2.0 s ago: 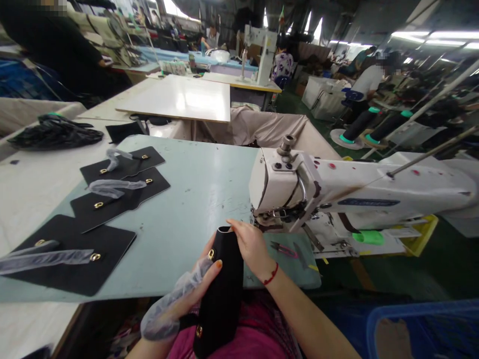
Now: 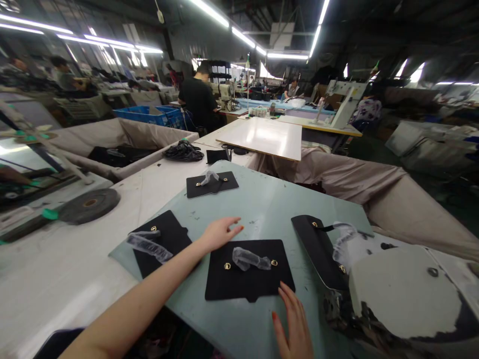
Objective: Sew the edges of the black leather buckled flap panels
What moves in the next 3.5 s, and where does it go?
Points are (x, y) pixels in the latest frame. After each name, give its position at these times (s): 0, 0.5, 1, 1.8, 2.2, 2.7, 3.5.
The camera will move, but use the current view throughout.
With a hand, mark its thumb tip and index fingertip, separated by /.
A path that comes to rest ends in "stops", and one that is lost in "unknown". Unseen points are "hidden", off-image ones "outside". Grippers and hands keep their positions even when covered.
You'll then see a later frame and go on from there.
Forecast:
black leather buckled flap panel: (249, 269) (256, 264) (256, 264) (239, 267) (255, 322) (228, 302) (261, 300)
black leather buckled flap panel: (212, 183) (218, 184) (230, 221) (228, 255) stops
left hand: (239, 227)/(241, 219) (220, 184)/(219, 180) (228, 233)/(230, 221) (186, 311)/(189, 288) outside outside/(240, 333) outside

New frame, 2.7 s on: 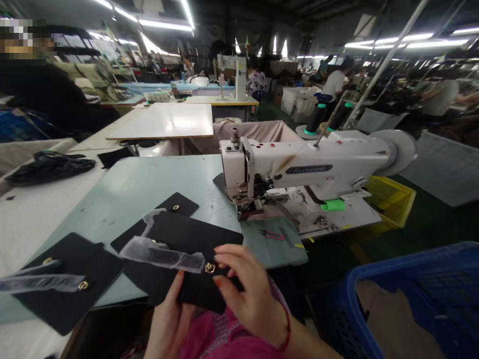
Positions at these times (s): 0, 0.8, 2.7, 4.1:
black leather buckled flap panel: (182, 261) (211, 245) (216, 256) (211, 319)
left hand: (185, 275)/(179, 259) (217, 276)/(225, 270) (184, 272)/(193, 275) unknown
right hand: (222, 275)/(218, 257) (236, 268)/(228, 264) (189, 274)/(179, 273) (228, 267)/(224, 269)

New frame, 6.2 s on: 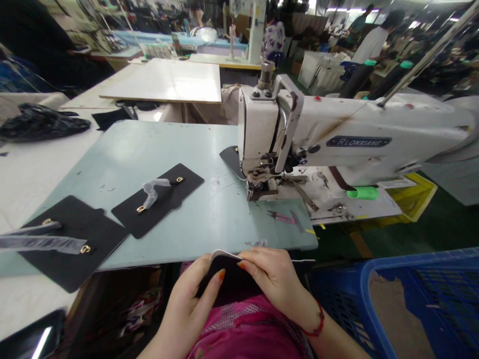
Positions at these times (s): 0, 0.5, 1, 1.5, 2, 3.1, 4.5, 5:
black leather buckled flap panel: (232, 274) (234, 269) (234, 269) (228, 261) (177, 212) (226, 186) stops
left hand: (221, 272)/(227, 266) (217, 271)/(222, 278) (223, 275)/(228, 284) (221, 263)/(228, 266) (204, 262)/(217, 238) (236, 187)/(233, 187) (239, 191)/(237, 195) (239, 189)/(237, 194)
right hand: (241, 263)/(233, 264) (242, 261)/(230, 259) (234, 261)/(227, 265) (233, 256)/(230, 262) (254, 236)/(242, 227) (246, 196)/(243, 210) stops

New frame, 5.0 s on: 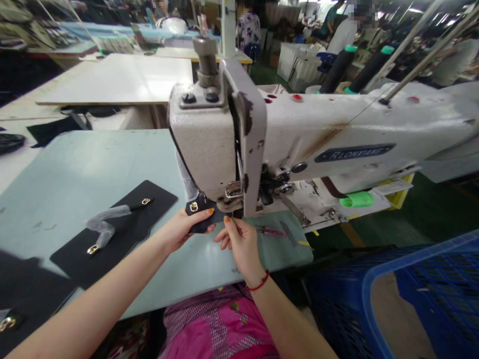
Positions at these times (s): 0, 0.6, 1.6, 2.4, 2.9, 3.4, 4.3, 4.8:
black leather buckled flap panel: hidden hidden hidden hidden hidden (184, 164) (176, 161) (240, 111)
black leather buckled flap panel: (200, 206) (195, 203) (189, 209) (187, 232) (171, 239) (171, 239) (171, 239) (175, 242)
pink thread snips: (272, 231) (272, 231) (272, 231) (272, 231) (261, 234) (248, 236) (194, 216) (236, 230)
left hand: (214, 212)/(214, 217) (212, 208)/(211, 213) (214, 220)/(215, 221) (242, 254)/(250, 252) unknown
right hand: (227, 216)/(220, 238) (222, 211)/(211, 229) (223, 212)/(223, 233) (264, 232)/(261, 228) (276, 232)/(269, 232) (247, 244)/(245, 236) (201, 222)/(202, 221) (269, 210)/(270, 201)

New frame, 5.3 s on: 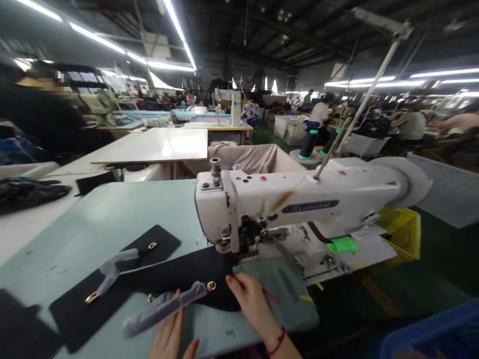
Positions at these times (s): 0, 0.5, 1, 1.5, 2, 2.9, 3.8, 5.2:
black leather buckled flap panel: (180, 284) (161, 291) (181, 292) (185, 280) (183, 280) (181, 277) (174, 276) (185, 260)
left hand: (191, 325)/(185, 298) (199, 291)/(206, 278) (200, 296)/(202, 285) (201, 279)/(201, 270) (200, 270)/(203, 259) (200, 269)/(204, 255) (200, 270)/(204, 261) unknown
right hand: (228, 274)/(236, 294) (227, 271)/(228, 289) (227, 271)/(237, 290) (226, 262)/(234, 280) (228, 283)/(225, 304) (225, 284)/(223, 309) (227, 283)/(228, 309) (224, 254)/(223, 277)

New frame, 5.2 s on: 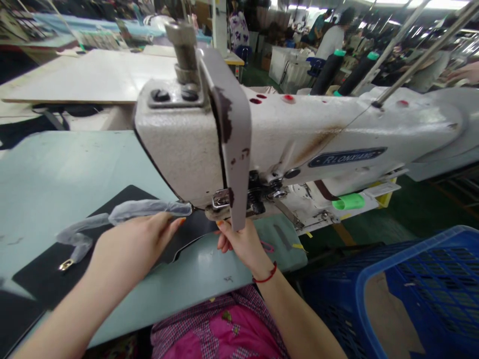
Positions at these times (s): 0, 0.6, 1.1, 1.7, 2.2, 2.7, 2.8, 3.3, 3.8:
black leather buckled flap panel: (161, 237) (160, 238) (161, 236) (160, 233) (159, 246) (173, 268) (176, 273) (175, 284) (223, 288)
right hand: (218, 218)/(219, 239) (217, 220)/(219, 239) (219, 225)/(217, 236) (221, 261)/(217, 264) (222, 262)/(217, 266) (233, 251)/(226, 250) (238, 240)/(229, 241) (207, 226)/(214, 246) (217, 228)/(230, 243)

